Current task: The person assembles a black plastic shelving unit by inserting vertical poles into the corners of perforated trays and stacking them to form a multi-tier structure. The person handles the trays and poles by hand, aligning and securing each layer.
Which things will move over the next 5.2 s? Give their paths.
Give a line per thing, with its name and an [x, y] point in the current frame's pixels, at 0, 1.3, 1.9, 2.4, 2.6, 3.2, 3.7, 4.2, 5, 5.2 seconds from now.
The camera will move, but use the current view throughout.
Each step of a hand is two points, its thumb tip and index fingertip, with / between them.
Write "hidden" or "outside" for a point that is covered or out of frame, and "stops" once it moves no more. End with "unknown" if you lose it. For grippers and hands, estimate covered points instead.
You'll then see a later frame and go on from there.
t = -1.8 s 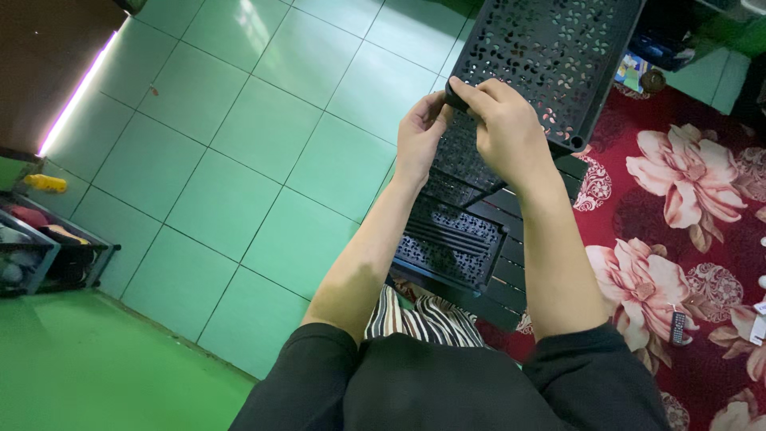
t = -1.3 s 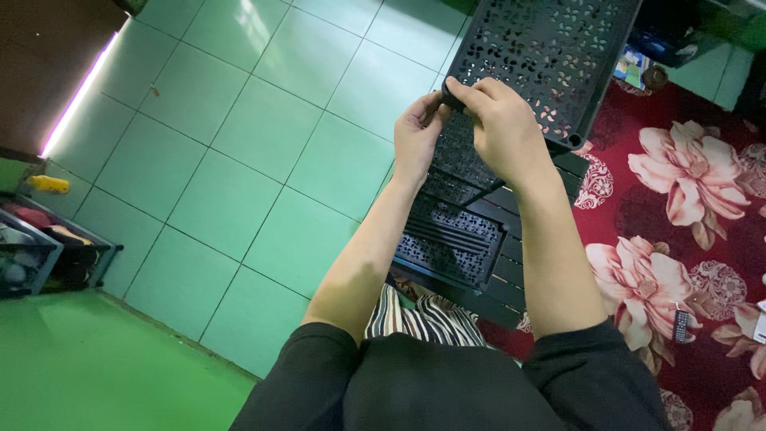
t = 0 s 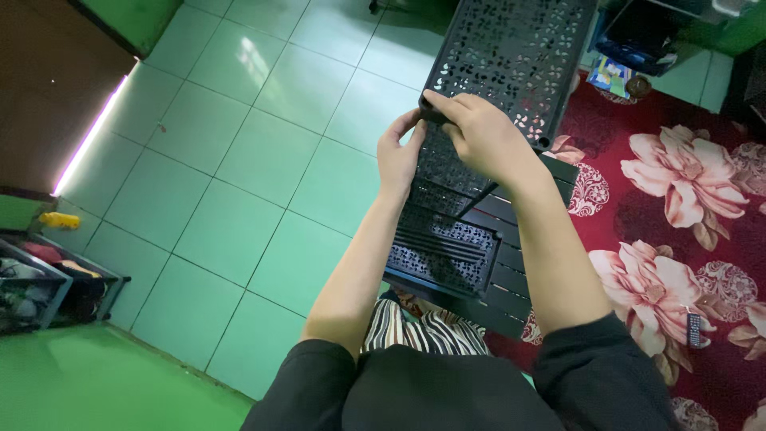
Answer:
left hand: [423, 123]/[422, 110] [399, 102]/[398, 91] [407, 137]/[369, 116] [480, 213]/[422, 195] [468, 247]/[408, 235] [460, 235]/[418, 232] [470, 209]/[432, 214] [475, 207]/[436, 208] [507, 312]/[468, 319] [505, 320]/[466, 324]
right hand: [448, 125]/[431, 92] [533, 137]/[549, 128] [541, 120]/[549, 97] [560, 126]/[536, 73] [559, 129]/[534, 79] [563, 72]/[563, 48] [513, 97]/[502, 71] [510, 103]/[495, 80] [448, 255]/[442, 248] [438, 242]/[430, 238]

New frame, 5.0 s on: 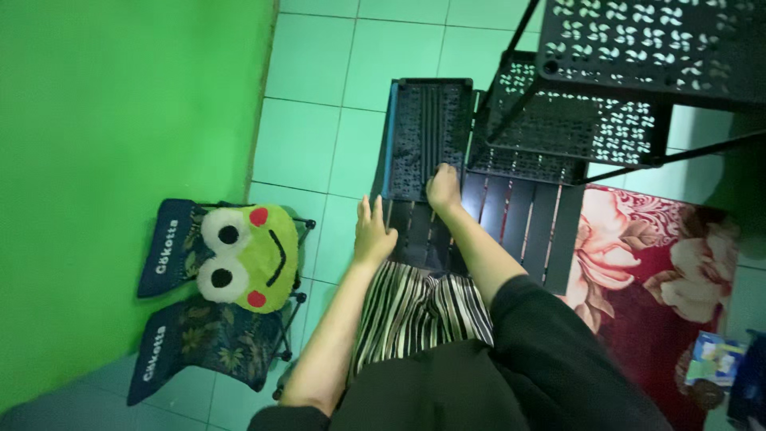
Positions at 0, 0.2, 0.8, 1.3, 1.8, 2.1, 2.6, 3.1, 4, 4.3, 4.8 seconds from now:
black plastic pole: [439, 134] [444, 127] [415, 152] [529, 275] [623, 331] outside outside outside outside outside outside
left hand: [391, 229]/[376, 195] [384, 229]/[371, 195] [377, 202]/[362, 166] [452, 260]/[444, 248] [518, 327]/[520, 310] [566, 310]/[568, 268] [692, 209]/[712, 164] [669, 190]/[705, 149] [662, 188]/[697, 147] [662, 189]/[703, 149] [661, 194]/[706, 152]
right hand: [433, 176]/[439, 168] [445, 165]/[447, 156] [431, 205]/[431, 199] [566, 276]/[563, 263] [533, 297]/[531, 288] outside outside outside outside outside outside

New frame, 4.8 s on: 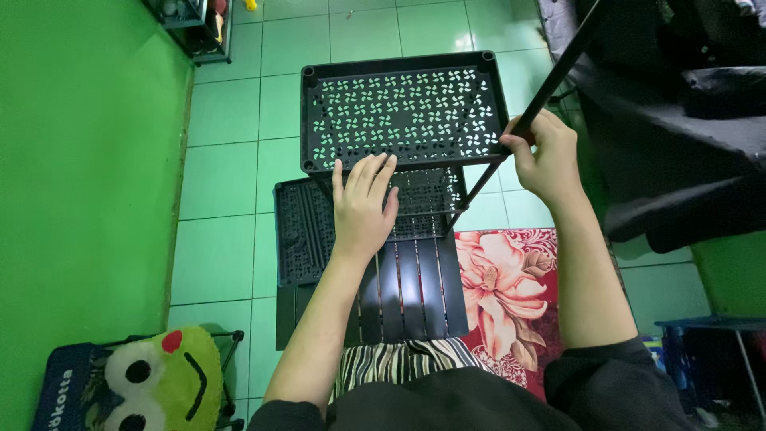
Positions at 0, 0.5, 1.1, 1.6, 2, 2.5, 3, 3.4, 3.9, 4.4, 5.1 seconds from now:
black plastic pole: [559, 72] [556, 79] [558, 77] hidden hidden hidden [605, 51] stops
black plastic pole: hidden hidden hidden hidden [342, 224] [350, 222] [447, 270] [689, 177] outside outside outside
left hand: [393, 190]/[391, 158] [391, 191]/[391, 159] [396, 198]/[395, 162] [294, 243]/[266, 216] [262, 279]/[233, 247] [256, 285]/[233, 250] [326, 247]/[293, 212] [436, 190]/[429, 126] [435, 173]/[430, 134] stops
right hand: [508, 136]/[511, 132] [508, 142]/[510, 137] [502, 150]/[507, 138] [438, 232]/[448, 232] [349, 251]/[354, 244] [363, 242]/[365, 239] [391, 266]/[392, 261] [620, 150]/[622, 152] [536, 17]/[548, 4] [519, 23]/[527, 10] [507, 29]/[514, 20]

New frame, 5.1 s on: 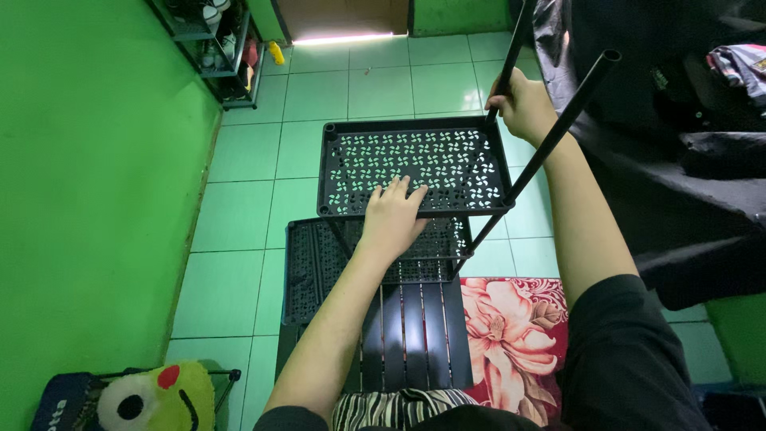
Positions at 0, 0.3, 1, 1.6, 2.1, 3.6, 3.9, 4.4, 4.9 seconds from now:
black plastic pole: [512, 57] [510, 59] [518, 53] [520, 51] [493, 91] stops
black plastic pole: hidden hidden hidden hidden hidden [360, 251] [285, 242] [205, 91] [322, 72]
left hand: [426, 221]/[424, 187] [424, 222]/[423, 187] [426, 221]/[422, 185] [427, 222]/[424, 187] [424, 222]/[421, 183] [300, 306]/[285, 275] [303, 278]/[292, 264] [261, 117]/[264, 110] [338, 95]/[335, 92]
right hand: [491, 98]/[497, 91] [483, 104]/[495, 101] [490, 102]/[496, 102] [493, 106]/[495, 104] [495, 122]/[506, 93] [360, 282]/[369, 281] [314, 294]/[316, 287] [380, 185]/[391, 175] [394, 189]/[411, 187]

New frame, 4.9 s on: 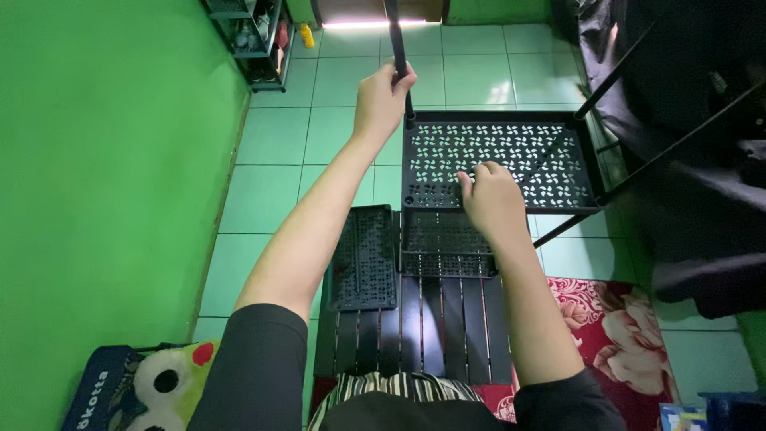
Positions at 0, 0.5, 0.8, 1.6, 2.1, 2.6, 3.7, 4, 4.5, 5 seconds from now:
black plastic pole: [399, 50] [416, 52] [416, 50] [412, 55] [413, 66] [410, 67] [417, 81] stops
black plastic pole: [358, 257] [358, 257] [358, 257] [358, 257] [358, 257] hidden hidden hidden [378, 251] [352, 241]
left hand: [412, 75]/[409, 72] [417, 81]/[412, 81] [414, 80]/[413, 77] [410, 78]/[413, 77] [417, 86]/[413, 72] [412, 103]/[407, 95] [409, 114]/[397, 95] [351, 191]/[328, 171] [351, 293]/[337, 272] [352, 275]/[349, 266]
right hand: [461, 174]/[476, 173] [460, 172]/[471, 170] [458, 173]/[470, 170] [459, 175]/[471, 175] [461, 177]/[471, 176] [460, 176]/[471, 175] [462, 176]/[473, 170] [438, 247]/[430, 248] [377, 286]/[392, 278] [362, 291]/[368, 286]

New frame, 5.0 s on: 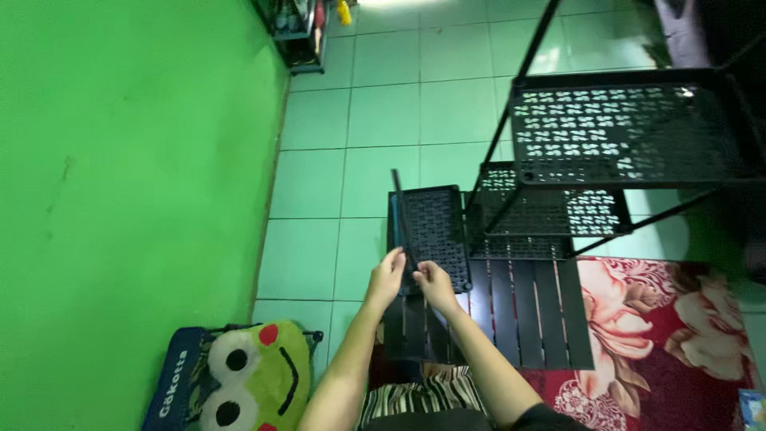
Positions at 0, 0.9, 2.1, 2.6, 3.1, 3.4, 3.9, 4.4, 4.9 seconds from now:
black plastic pole: [405, 223] [430, 167] [479, 148] [483, 146] [480, 133] [485, 125] [475, 132] stops
left hand: [405, 256]/[401, 247] [474, 215]/[469, 195] [490, 197]/[488, 180] [484, 194]/[492, 185] [503, 199]/[489, 191] stops
right hand: [414, 271]/[418, 266] [560, 278]/[559, 267] [575, 226]/[587, 207] [575, 226]/[587, 208] stops

